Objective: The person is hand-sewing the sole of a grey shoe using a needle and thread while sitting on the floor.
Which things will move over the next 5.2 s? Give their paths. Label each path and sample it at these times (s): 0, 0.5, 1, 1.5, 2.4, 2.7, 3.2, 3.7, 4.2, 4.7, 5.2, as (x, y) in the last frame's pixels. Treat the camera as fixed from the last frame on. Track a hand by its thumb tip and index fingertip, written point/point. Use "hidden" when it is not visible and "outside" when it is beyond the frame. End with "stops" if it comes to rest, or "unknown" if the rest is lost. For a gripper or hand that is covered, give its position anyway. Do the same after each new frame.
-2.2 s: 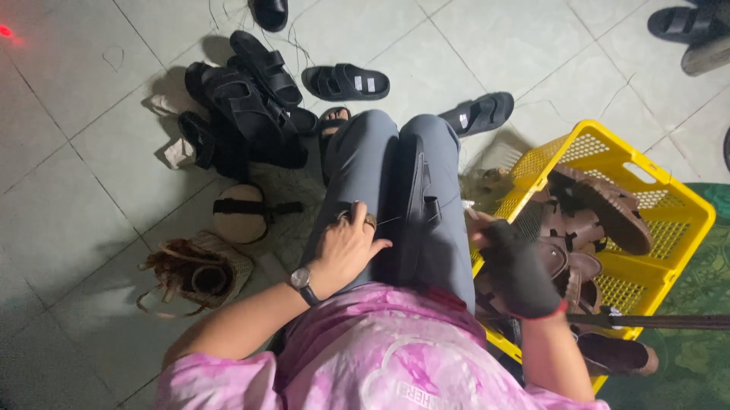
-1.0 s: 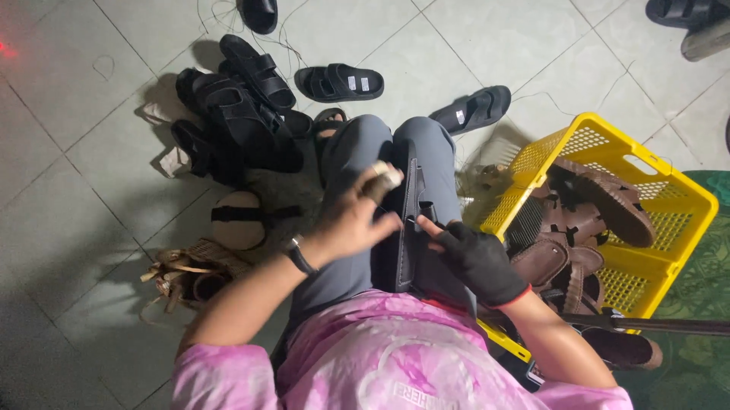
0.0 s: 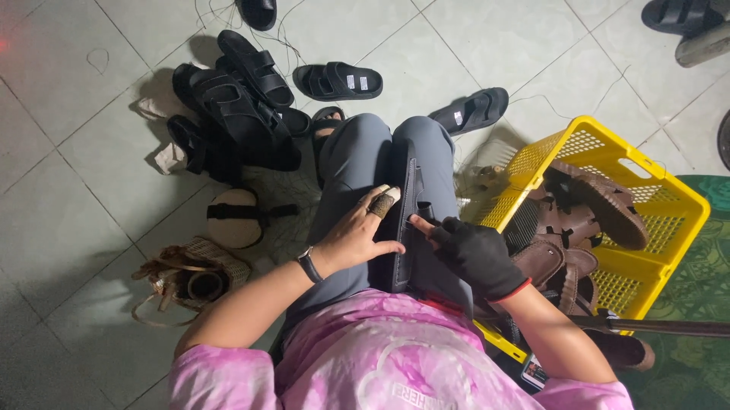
sewing awl needle: (415, 221) (405, 218) (404, 219) (436, 223) (547, 177) (421, 225) (425, 224) (415, 219) (415, 221) (412, 223) (416, 227)
thin sewing thread: hidden hidden (393, 214) (413, 222) (393, 225) (394, 233) (397, 177) hidden hidden hidden (399, 224)
left hand: (407, 250)/(396, 193) (406, 249)/(398, 190) (390, 215)/(388, 212) (390, 224)/(392, 206) (400, 252)/(382, 242) (392, 244)/(373, 236) (411, 109)/(410, 153) (395, 214)/(397, 173) (408, 246)/(396, 190) (410, 243)/(406, 190) (390, 224)/(397, 218)
right hand: (434, 241)/(415, 220) (418, 239)/(409, 214) (421, 240)/(415, 215) (474, 258)/(451, 223) (534, 219)/(545, 197) (424, 252)/(426, 203) (421, 241)/(416, 232) (430, 244)/(420, 216) (432, 239)/(414, 216) (419, 238)/(415, 212) (416, 243)/(420, 217)

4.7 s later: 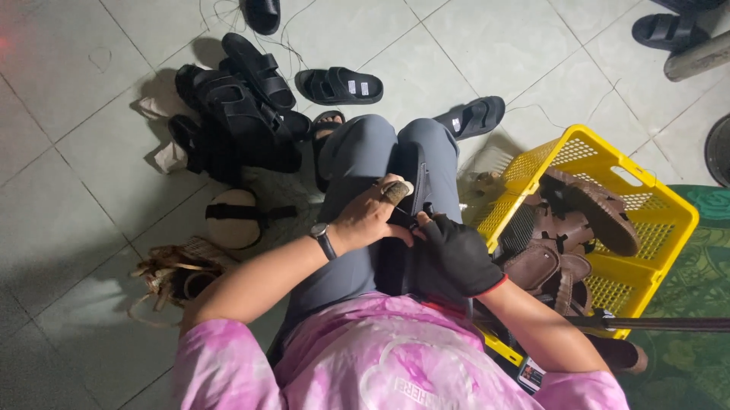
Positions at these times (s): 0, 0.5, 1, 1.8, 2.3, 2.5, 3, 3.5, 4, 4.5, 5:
dark grey sandal with stitched sole: (408, 216) (407, 218) (418, 221) (421, 239) (427, 235) (412, 233) (414, 231) (412, 225) stops
sewing awl needle: (415, 222) (419, 227) (456, 238) (445, 241) (440, 242) (438, 242) (433, 243) (446, 227) (421, 222) (424, 222) (415, 220)
thin sewing thread: hidden (403, 223) (428, 239) (430, 246) (438, 250) (432, 242) (417, 221) hidden hidden hidden hidden
left hand: (413, 242)/(410, 190) (394, 223)/(401, 217) (426, 252)/(416, 231) (427, 265)/(419, 255) (433, 268)/(429, 248) (414, 253)/(391, 215) (406, 186)/(421, 194) (363, 129)/(353, 136) (414, 250)/(403, 185) (410, 246)/(407, 188) (413, 251)/(401, 189)
right hand: (422, 237)/(418, 212) (420, 242)/(424, 216) (454, 274)/(450, 261) (443, 255)/(449, 247) (453, 258)/(453, 247) (592, 210)/(613, 171) (439, 252)/(428, 242) (440, 245)/(445, 218) (439, 240)/(420, 216) (443, 248)/(427, 222) (426, 241)/(422, 213)

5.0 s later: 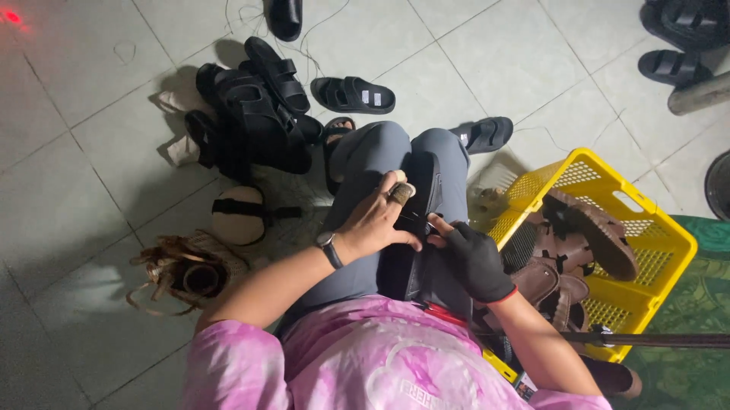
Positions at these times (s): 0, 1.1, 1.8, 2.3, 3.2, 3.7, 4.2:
sewing awl needle: (425, 221) (426, 222) (464, 223) (454, 220) (436, 215) stops
thin sewing thread: hidden (412, 222) (445, 222) (435, 204) (417, 170) hidden hidden
left hand: (421, 251)/(414, 189) (404, 235)/(400, 228) (430, 234)/(423, 211) (424, 251)/(413, 244) (425, 91)/(440, 112) (424, 212)/(424, 166) (426, 238)/(421, 176)
right hand: (434, 242)/(433, 214) (430, 234)/(431, 218) (484, 260)/(472, 226) (496, 250)/(484, 245) (447, 230)/(433, 221) (447, 235)/(443, 208) (447, 229)/(436, 205)

